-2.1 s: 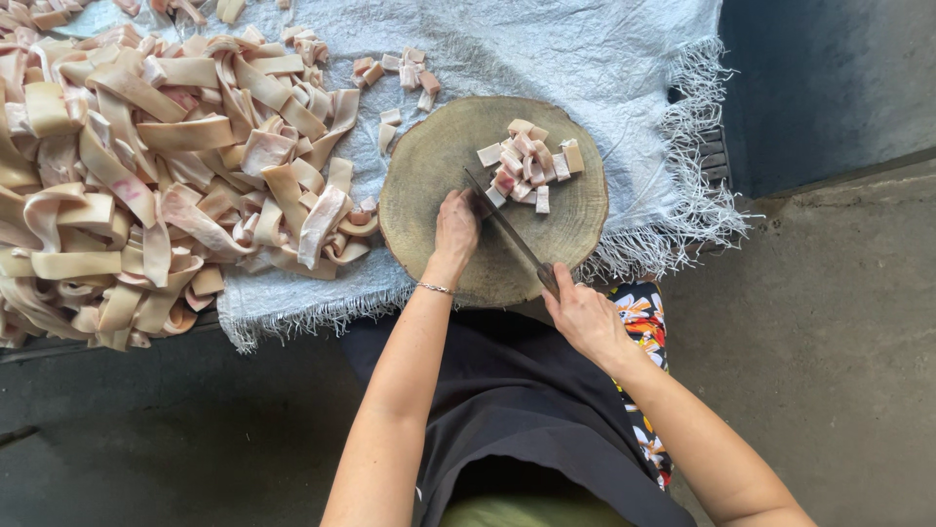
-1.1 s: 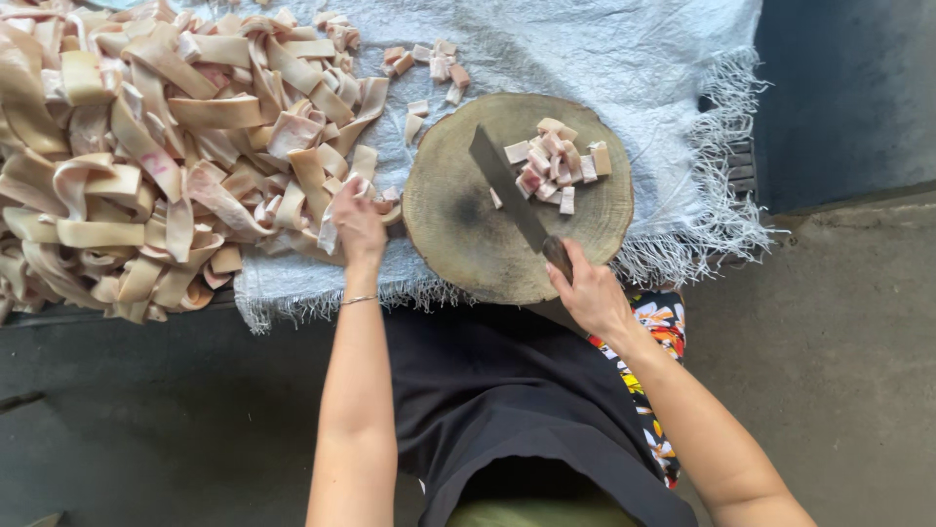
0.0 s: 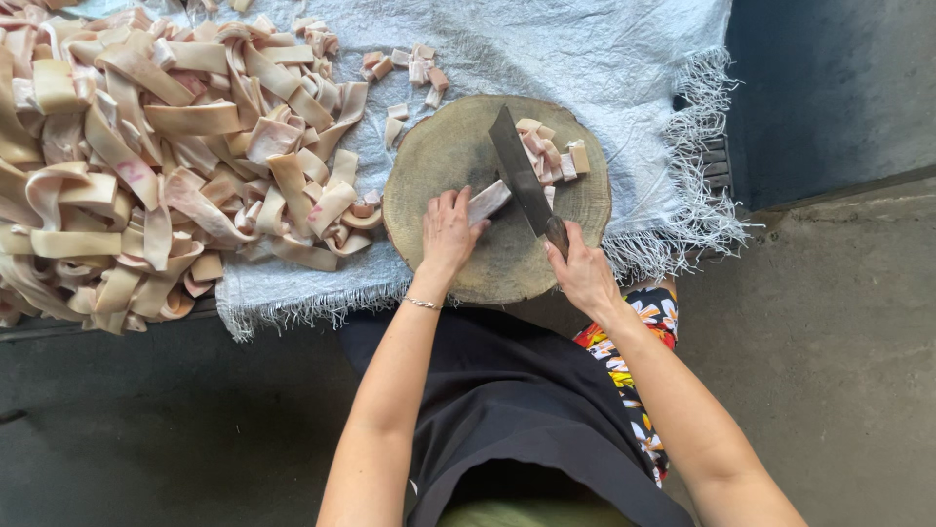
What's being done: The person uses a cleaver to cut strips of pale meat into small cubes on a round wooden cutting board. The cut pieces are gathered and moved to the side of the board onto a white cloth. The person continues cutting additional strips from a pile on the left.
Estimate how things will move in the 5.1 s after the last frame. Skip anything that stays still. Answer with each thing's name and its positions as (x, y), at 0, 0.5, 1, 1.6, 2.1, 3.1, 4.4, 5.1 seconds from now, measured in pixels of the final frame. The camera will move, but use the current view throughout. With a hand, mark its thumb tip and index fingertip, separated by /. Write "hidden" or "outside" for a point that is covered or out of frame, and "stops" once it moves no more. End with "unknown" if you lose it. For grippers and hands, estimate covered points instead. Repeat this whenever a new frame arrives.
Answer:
cleaver with dark handle: (524, 177) (521, 220) (485, 167) (506, 211) (489, 204) (508, 193) (506, 200) (473, 181)
pale meat strip: (481, 206) (454, 225) (452, 235) (466, 215) (457, 227) (483, 200) (479, 203) (479, 213)
left hand: (485, 228)/(467, 192) (487, 202)/(488, 191) (496, 212)/(493, 201) (481, 221)/(472, 200) (475, 215)/(477, 203) (484, 212)/(477, 191) (475, 223)/(469, 192) (477, 215)/(477, 202)
right hand: (548, 245)/(562, 223) (553, 286)/(569, 257) (520, 235)/(534, 202) (544, 276)/(555, 251) (528, 274)/(542, 242) (541, 260)/(556, 235) (540, 266)/(553, 243) (514, 246)/(527, 218)

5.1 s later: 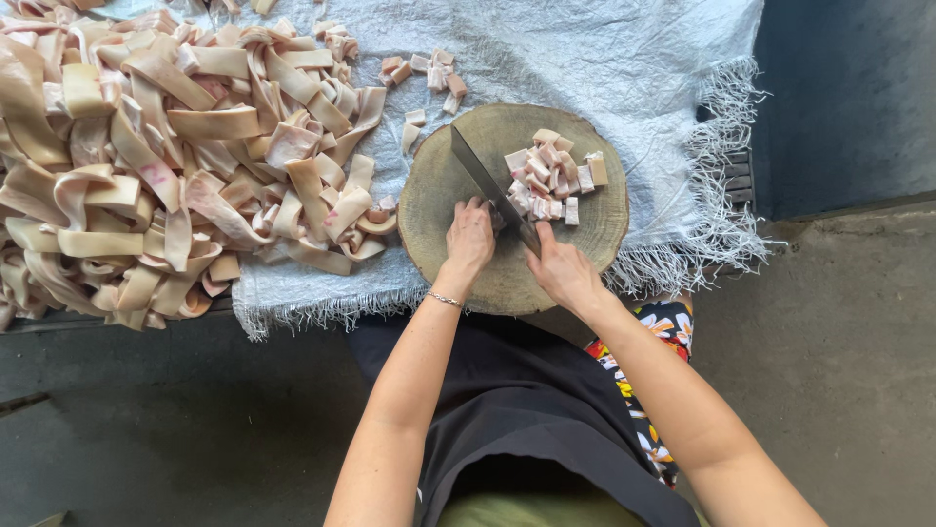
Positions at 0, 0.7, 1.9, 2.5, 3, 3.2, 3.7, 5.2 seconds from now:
cleaver with dark handle: (488, 186) (505, 207) (509, 155) (546, 170) (515, 199) (533, 196) (537, 190) (492, 159)
pale meat strip: (348, 212) (348, 212) (348, 212) (348, 212) (342, 207) (334, 190) (484, 234) (466, 235)
left hand: (490, 219)/(491, 207) (480, 231)/(472, 210) (483, 225)/(468, 196) (464, 175)/(467, 133) (374, 220)/(381, 212) (347, 187)/(347, 186) (488, 200)/(494, 183) (502, 212)/(502, 200)
right hand: (527, 253)/(541, 225) (544, 279)/(555, 256) (540, 233)/(556, 209) (568, 255)/(585, 231) (553, 268)/(565, 243) (565, 265)/(580, 240) (559, 261)/(575, 238) (530, 232)/(546, 198)

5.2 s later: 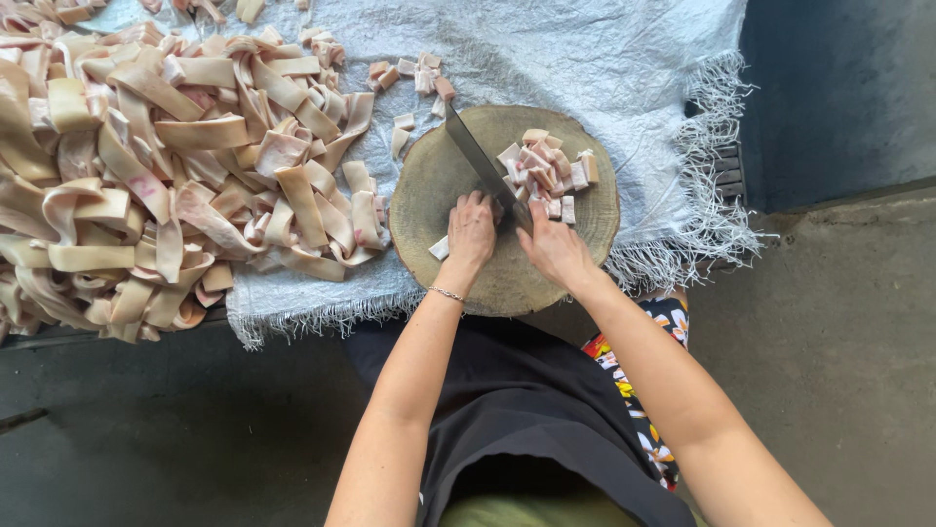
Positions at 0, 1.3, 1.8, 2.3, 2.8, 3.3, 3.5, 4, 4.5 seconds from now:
cleaver with dark handle: (481, 162) (455, 174) (507, 198) (501, 221) (457, 162) (494, 225) (493, 241) (445, 180) (482, 189)
pale meat strip: (456, 239) (467, 223) (480, 207) (479, 210) (475, 215) (470, 212) (459, 220) (462, 221) hidden
left hand: (494, 214)/(493, 203) (474, 237)/(474, 207) (474, 228)/(469, 206) (475, 213)/(479, 204) (481, 239)/(466, 194) (467, 225)/(459, 213) (456, 213)/(459, 212) (469, 226)/(466, 215) (429, 199)/(432, 169)
right hand: (521, 233)/(537, 200) (494, 241)/(507, 211) (541, 267)/(554, 242) (544, 286)/(556, 251) (499, 226)/(511, 196) (537, 293)/(548, 265) (537, 306)/(550, 275) (489, 245)/(500, 217) (528, 267)/(540, 242)

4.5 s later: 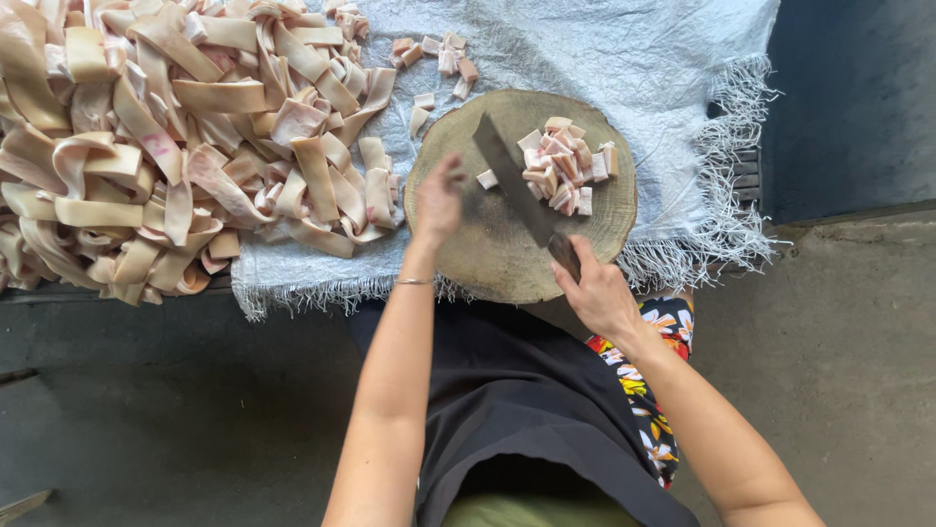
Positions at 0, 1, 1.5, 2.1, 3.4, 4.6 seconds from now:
cleaver with dark handle: (513, 181) (548, 189) (545, 191) (539, 224) (521, 227) (529, 205)
pale meat strip: hidden (443, 185) (502, 211) (467, 228) (462, 229) (503, 199)
left hand: (452, 187)/(458, 156) (434, 188)/(442, 192) (491, 223)/(476, 198) (508, 201)/(508, 193) (488, 209)/(490, 202) (496, 218)/(489, 192)
right hand: (555, 265)/(568, 240) (574, 262)/(591, 236) (574, 262)/(588, 240) (568, 296)/(586, 264) (562, 297)/(577, 264) (562, 278)/(575, 251)

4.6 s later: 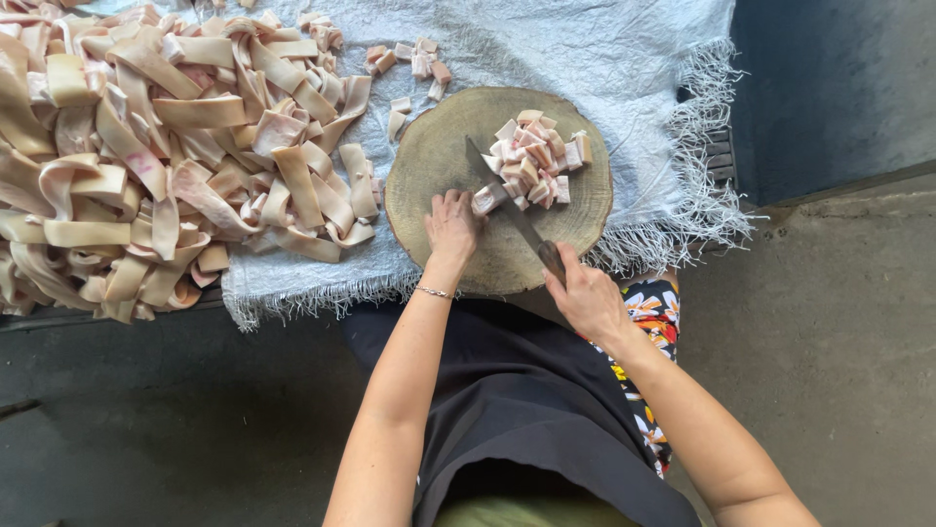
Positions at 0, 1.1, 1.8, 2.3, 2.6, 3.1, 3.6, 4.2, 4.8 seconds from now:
cleaver with dark handle: (509, 203) (475, 165) (505, 214) (470, 160) (474, 153) (503, 198) (477, 204) (468, 151) (485, 205)
pale meat strip: (486, 201) (473, 214) (478, 202) (479, 204) (477, 202) (477, 201) (463, 206) (465, 206) hidden
left hand: (480, 219)/(471, 195) (472, 242)/(453, 195) (476, 198)/(477, 191) (482, 211)/(480, 198) (478, 214)/(471, 191) (467, 222)/(453, 191) (463, 201)/(466, 202) (470, 213)/(460, 196) (357, 199)/(345, 188)
right hand: (547, 273)/(558, 245) (517, 234)/(530, 204) (545, 283)/(557, 249) (512, 230)/(525, 202) (512, 224)/(527, 195) (541, 273)/(553, 245) (520, 274)/(529, 241) (510, 218)/(523, 189) (529, 265)/(539, 238)

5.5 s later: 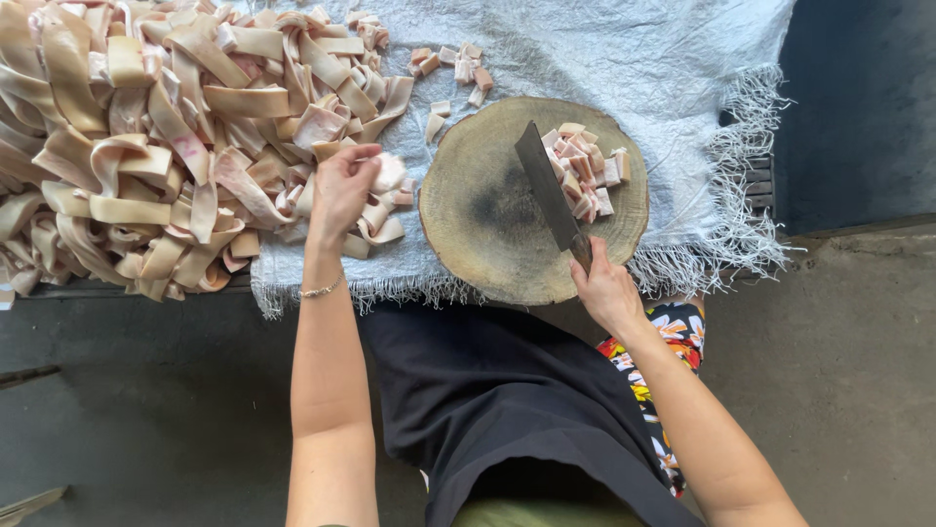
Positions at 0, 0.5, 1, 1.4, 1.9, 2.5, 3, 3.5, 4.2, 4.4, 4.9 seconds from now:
cleaver with dark handle: (550, 189) (554, 187) (554, 188) (551, 194) (541, 227) (504, 156) (530, 214) (509, 188) (539, 189) (530, 209) (504, 176)
pale meat strip: (385, 174) (505, 211) (496, 216) (493, 224) (479, 235) (489, 226) (482, 221) (483, 230) (503, 201) stops
left hand: (377, 163)/(379, 150) (491, 221)/(477, 194) (509, 167)/(490, 126) (518, 217)/(516, 201) (510, 215)/(512, 207) (514, 242)/(506, 198) (494, 211)/(496, 200) (501, 214)/(503, 207) (496, 221)/(495, 190) (501, 208)/(499, 193) (508, 214)/(508, 198)
right hand: (572, 261)/(592, 238) (576, 260)/(595, 236) (573, 263)/(594, 237) (577, 271)/(591, 248) (574, 300)/(592, 268) (536, 225)/(553, 197) (564, 286)/(580, 255) (542, 261)/(558, 230) (567, 260)/(586, 234) (562, 276)/(578, 249) (539, 252)/(554, 221)

